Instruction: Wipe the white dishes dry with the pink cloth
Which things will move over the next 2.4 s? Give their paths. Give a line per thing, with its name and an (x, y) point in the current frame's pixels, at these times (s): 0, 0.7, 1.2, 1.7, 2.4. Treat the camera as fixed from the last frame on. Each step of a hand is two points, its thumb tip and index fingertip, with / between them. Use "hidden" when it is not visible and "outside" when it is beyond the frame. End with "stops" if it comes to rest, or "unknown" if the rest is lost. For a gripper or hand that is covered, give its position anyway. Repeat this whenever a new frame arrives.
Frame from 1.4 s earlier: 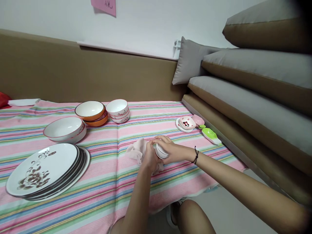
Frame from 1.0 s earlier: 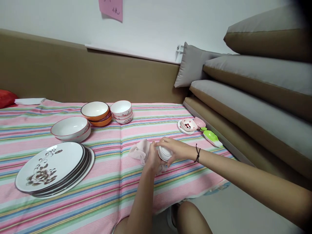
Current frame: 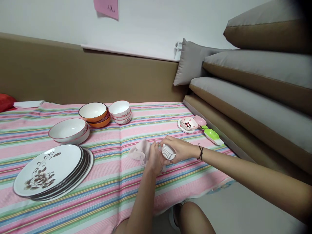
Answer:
stack of small white dishes: (168, 152) (192, 118) (190, 120) (188, 121) (188, 122)
right hand: (171, 163)/(161, 148) (191, 126)/(188, 116) unknown

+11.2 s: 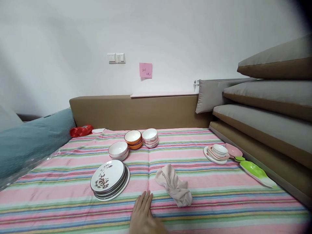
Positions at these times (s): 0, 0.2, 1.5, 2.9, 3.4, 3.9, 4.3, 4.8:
plain white plate: (113, 184) (113, 184) (113, 184) (113, 184) (113, 184) (113, 184) (113, 184) (114, 191)

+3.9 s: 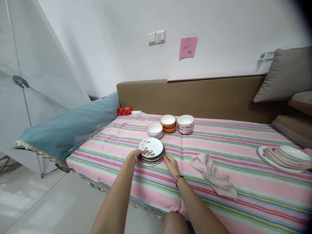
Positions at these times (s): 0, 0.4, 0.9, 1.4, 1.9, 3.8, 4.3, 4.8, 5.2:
pink cloth: (214, 175) (214, 175) (214, 175) (214, 175) (214, 175) (214, 175) (214, 168) (250, 168) outside
stack of floral plates: (151, 149) (151, 148) (151, 149) (142, 149) (118, 151) (126, 144) stops
plain white plate: (152, 158) (152, 158) (153, 157) (154, 154) (149, 154) hidden (202, 189) stops
left hand: (147, 152)/(145, 150) (150, 151)/(148, 150) (148, 152)/(146, 151) (138, 153)/(138, 150) (117, 155)/(116, 151) unknown

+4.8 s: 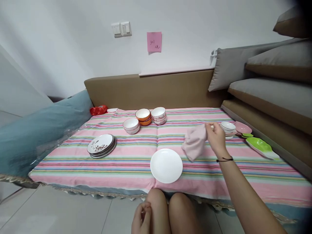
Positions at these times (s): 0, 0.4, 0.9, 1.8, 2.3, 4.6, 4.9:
pink cloth: (195, 143) (201, 187) (185, 224) (182, 172) (179, 170) outside outside
plain white plate: (166, 166) (166, 166) (166, 166) (165, 167) (165, 167) hidden outside
right hand: (205, 125)/(204, 127) (203, 156)/(197, 153) (212, 208)/(205, 193) (167, 163)/(162, 160) (157, 167)/(156, 157) outside/(201, 199) outside/(181, 221)

